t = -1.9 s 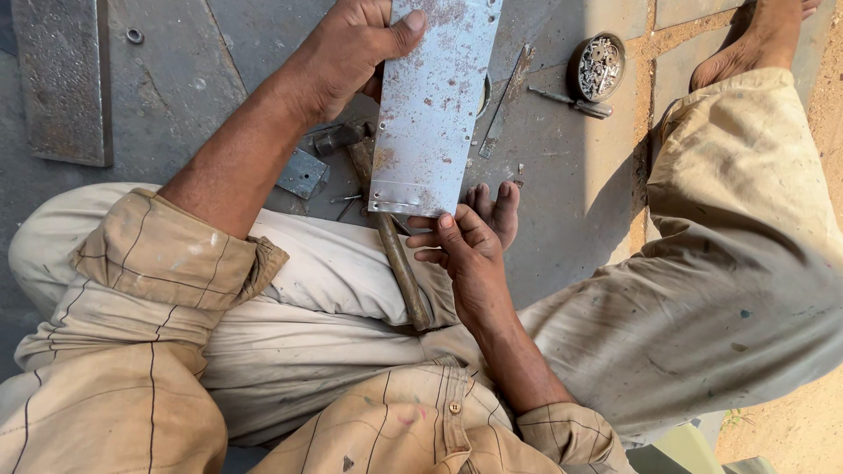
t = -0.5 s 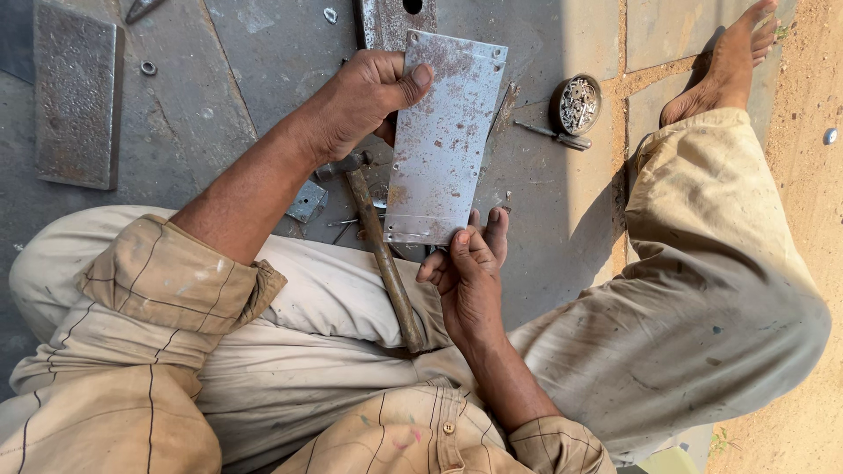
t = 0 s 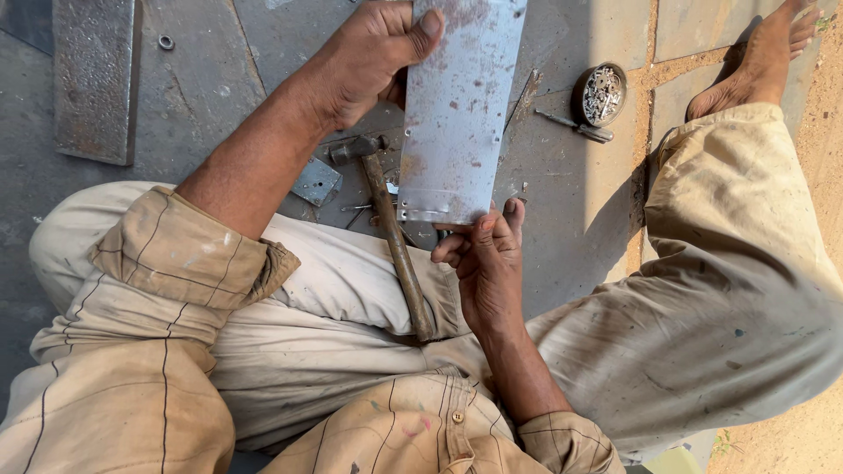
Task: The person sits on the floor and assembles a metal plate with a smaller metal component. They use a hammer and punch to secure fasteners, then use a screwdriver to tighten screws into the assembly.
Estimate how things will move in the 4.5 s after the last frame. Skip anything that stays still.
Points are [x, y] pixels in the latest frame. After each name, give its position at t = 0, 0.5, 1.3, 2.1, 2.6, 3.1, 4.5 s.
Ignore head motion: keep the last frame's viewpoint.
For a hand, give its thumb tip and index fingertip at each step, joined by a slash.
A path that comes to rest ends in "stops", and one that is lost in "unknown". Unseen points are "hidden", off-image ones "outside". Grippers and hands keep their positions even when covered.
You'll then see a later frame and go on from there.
long rusty metal plate: [457, 105] [377, 12] [415, 17] [491, 95] [478, 101] [474, 111] [473, 113]
small square metal lock case: [316, 182] [316, 182] [505, 191] [477, 164] [472, 158] [462, 161] [459, 164]
left hand: [432, 24]/[428, 57] outside outside [461, 73]/[465, 120] [443, 71]/[469, 92] [445, 70]/[455, 81] [439, 63]/[465, 85]
right hand: [487, 222]/[462, 217] [331, 240]/[343, 176] [507, 243]/[516, 146] [476, 204]/[500, 130] [483, 200]/[497, 130] [468, 207]/[487, 135] [466, 210]/[480, 141]

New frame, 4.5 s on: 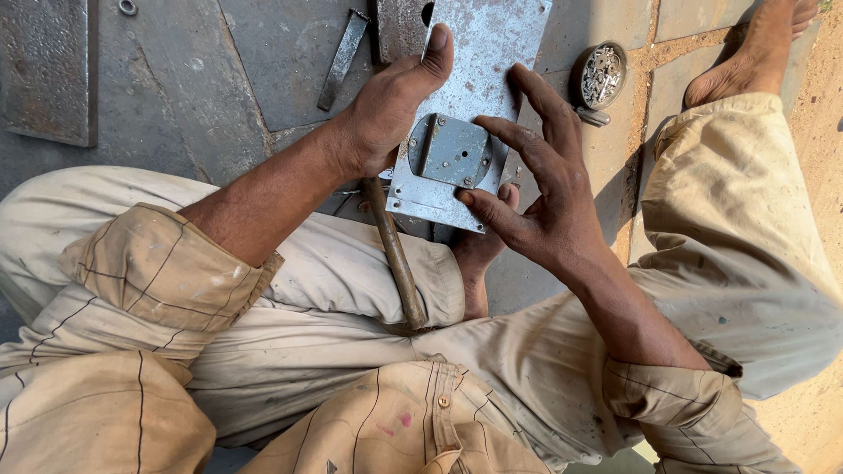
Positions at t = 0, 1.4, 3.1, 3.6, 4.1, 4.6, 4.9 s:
long rusty metal plate: [470, 95] [472, 86] outside [472, 22] [479, 16] [473, 11] [479, 42]
small square metal lock case: [454, 150] [451, 152] outside [445, 88] [451, 96] [449, 91] [450, 103]
left hand: [435, 39]/[461, 64] [441, 37]/[454, 93] outside [454, 83]/[460, 23] [464, 87]/[469, 25] [455, 87]/[463, 11] [462, 103]/[465, 30]
right hand: [461, 200]/[478, 126] [461, 195]/[476, 123] [434, 234]/[440, 222] [462, 150]/[516, 58] [453, 157]/[501, 60] [451, 152]/[497, 56] [451, 154]/[488, 67]

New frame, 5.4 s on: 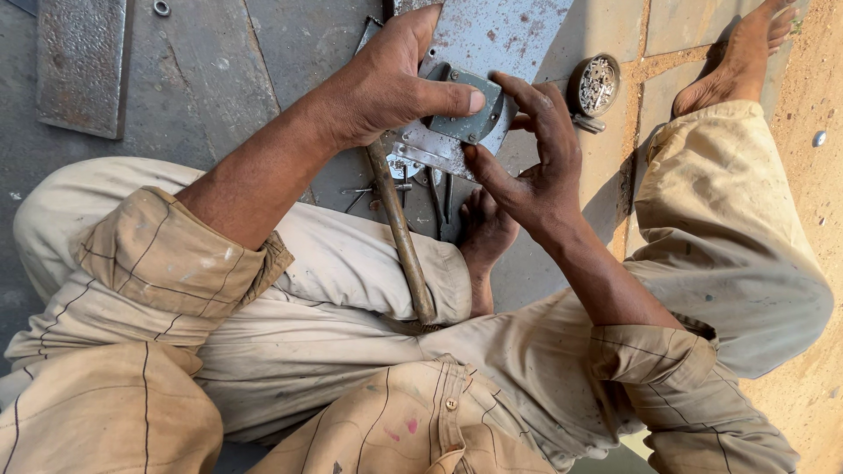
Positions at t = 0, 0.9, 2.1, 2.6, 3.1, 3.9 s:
long rusty metal plate: [485, 55] [487, 61] hidden hidden outside outside
small square metal lock case: [465, 105] [465, 111] hidden hidden [416, 13] outside
wooden-handled hammer: [398, 221] [398, 221] [398, 221] [371, 235] [377, 227] [377, 227]
right hand: [469, 151]/[497, 76] [468, 161]/[505, 79] [442, 207]/[443, 186] [403, 209]/[394, 194] [402, 219]/[391, 197] [418, 191]/[420, 179]

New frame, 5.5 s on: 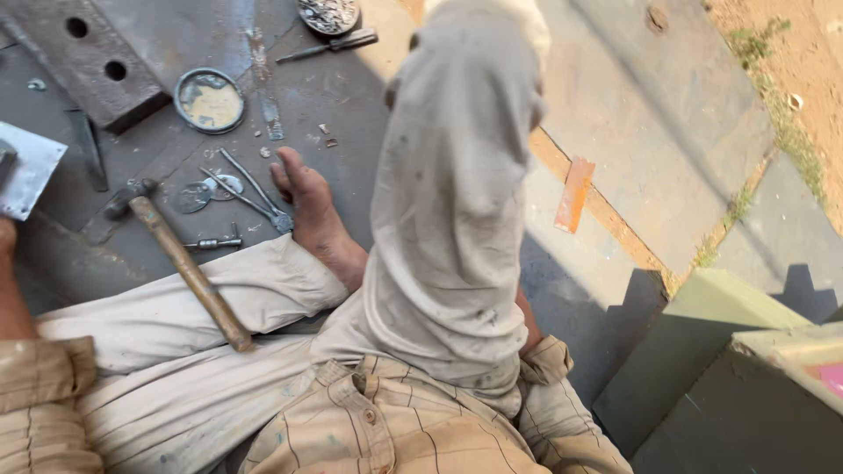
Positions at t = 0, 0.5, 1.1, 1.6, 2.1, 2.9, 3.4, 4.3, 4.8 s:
long rusty metal plate: [26, 169] [4, 143] outside outside [44, 66] [12, 55] [57, 39] [136, 69] [154, 97]
small square metal lock case: [4, 165] [11, 150] [20, 130] [4, 104] [39, 64] [24, 68] [103, 109] [157, 141] [177, 150]
thin metal punch rod: hidden [440, 232] [670, 162] [188, 73] [224, 77] [237, 79] [127, 51] [184, 125] [197, 139]
right hand: [466, 261]/[458, 252] [429, 246]/[432, 244] [670, 163]/[677, 149] [190, 69]/[185, 58] [225, 69]/[224, 61] [230, 62]/[234, 57] [108, 31]/outside [200, 161]/[147, 90] [205, 175]/[163, 108]

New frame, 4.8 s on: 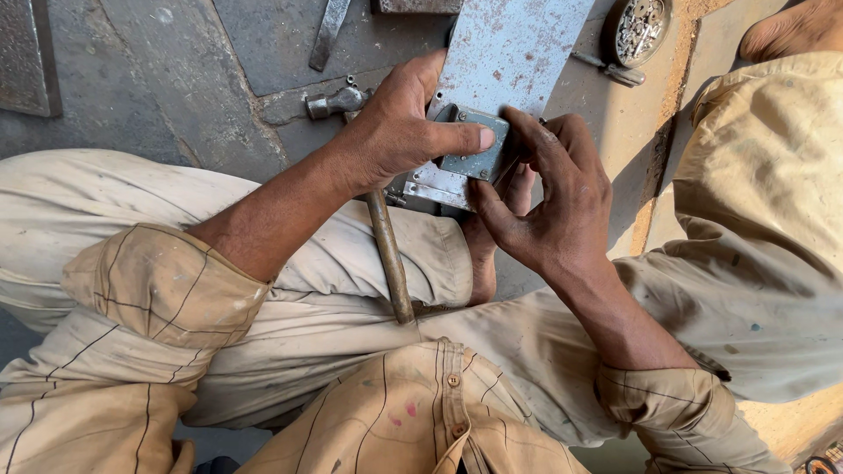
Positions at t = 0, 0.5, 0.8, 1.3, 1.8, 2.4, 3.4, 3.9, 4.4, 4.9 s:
long rusty metal plate: [498, 76] [496, 86] [495, 86] [498, 86] [493, 82] [481, 71] [482, 80] stops
small square metal lock case: [473, 142] [472, 143] [471, 143] [471, 142] [470, 137] [467, 120] [469, 123] [472, 131] stops
thin metal punch rod: [514, 161] [513, 158] [513, 158] [514, 155] [515, 152] [584, 142] [555, 157] [526, 149] stops
left hand: [488, 139]/[493, 83] [487, 140]/[493, 86] [488, 139]/[494, 85] [488, 140]/[495, 81] [483, 134]/[494, 68] [479, 114]/[488, 36] [481, 119]/[482, 35] [485, 125]/[490, 54] stops
right hand: [481, 186]/[511, 109] [477, 186]/[509, 114] [476, 184]/[510, 112] [473, 184]/[510, 112] [489, 186]/[519, 109] [592, 126]/[608, 104] [553, 145]/[542, 130] [486, 178]/[515, 100] [485, 180]/[507, 111] [485, 177]/[507, 106]

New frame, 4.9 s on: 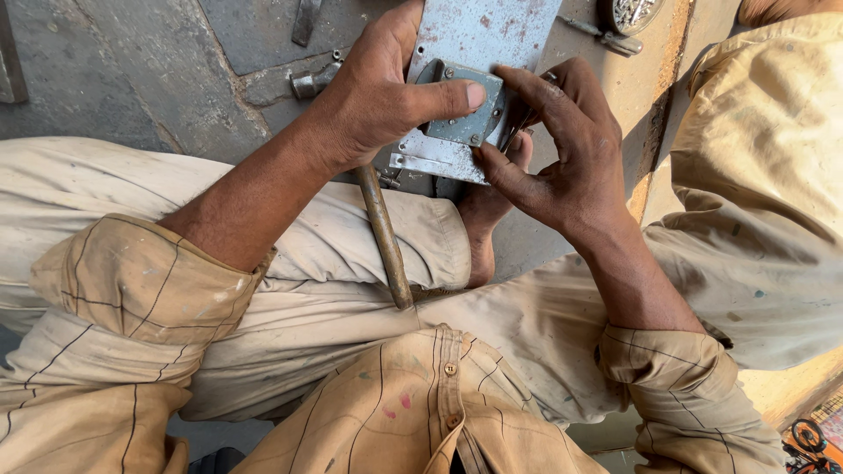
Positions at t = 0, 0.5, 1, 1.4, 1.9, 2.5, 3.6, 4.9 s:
long rusty metal plate: [478, 50] [502, 14] [504, 15] outside outside outside outside [486, 36]
small square metal lock case: [464, 104] [467, 107] [465, 107] [458, 81] [459, 73] [459, 83] [466, 93] [464, 97]
thin metal punch rod: [522, 120] [525, 123] [526, 120] [533, 121] [559, 104] [534, 98] [518, 105] [512, 110]
left hand: [478, 99]/[484, 21] [480, 107]/[494, 25] [477, 107]/[489, 24] [474, 86]/outside [475, 80]/outside [473, 84]/outside [474, 99]/[489, 21] [472, 99]/[486, 29]
right hand: [481, 152]/[503, 73] [490, 153]/[512, 63] [488, 152]/[512, 63] [526, 125]/[535, 47] [556, 107]/[623, 53] [497, 145]/[530, 47] [477, 143]/[508, 49] [466, 146]/[503, 66]

